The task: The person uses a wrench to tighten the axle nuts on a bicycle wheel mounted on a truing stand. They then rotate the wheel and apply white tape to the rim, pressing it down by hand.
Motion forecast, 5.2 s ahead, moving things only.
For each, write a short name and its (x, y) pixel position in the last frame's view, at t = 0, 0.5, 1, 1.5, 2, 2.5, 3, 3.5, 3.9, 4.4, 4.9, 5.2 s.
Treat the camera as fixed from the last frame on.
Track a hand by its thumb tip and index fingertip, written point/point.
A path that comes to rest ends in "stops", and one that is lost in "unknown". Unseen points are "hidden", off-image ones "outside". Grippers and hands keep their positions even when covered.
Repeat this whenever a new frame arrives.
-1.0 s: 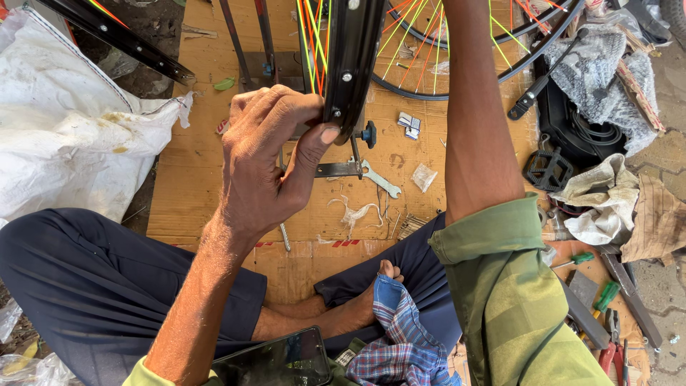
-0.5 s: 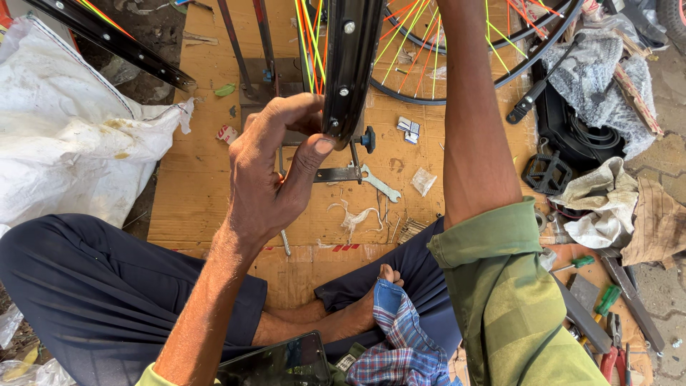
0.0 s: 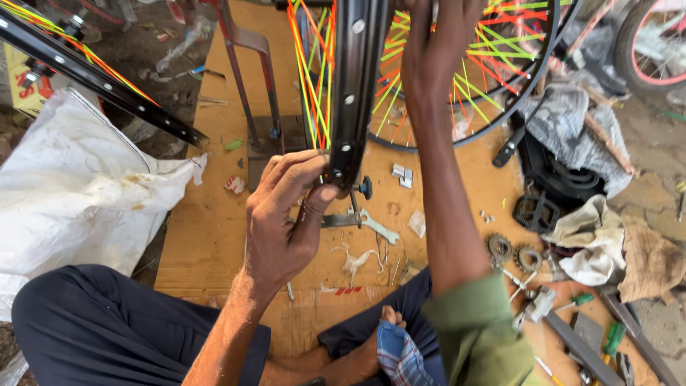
black bicycle wheel with neon spokes: (345, 75) (360, 48) (366, 30) (379, 21) (365, 59) (371, 44) (378, 35) (371, 33) (369, 62) (359, 50) (376, 37) (379, 38)
small metal spoke wrench: hidden (395, 59) (375, 34) (347, 0) (350, 20) (348, 8) outside outside hidden hidden hidden (338, 6)
left hand: (332, 180)/(331, 154) (397, 134)/(345, 66) (398, 81)/outside (362, 29)/outside outside (395, 142)/(344, 53) (399, 82)/outside (382, 43)/outside outside (358, 130)/(317, 67) (397, 101)/outside (396, 94)/outside

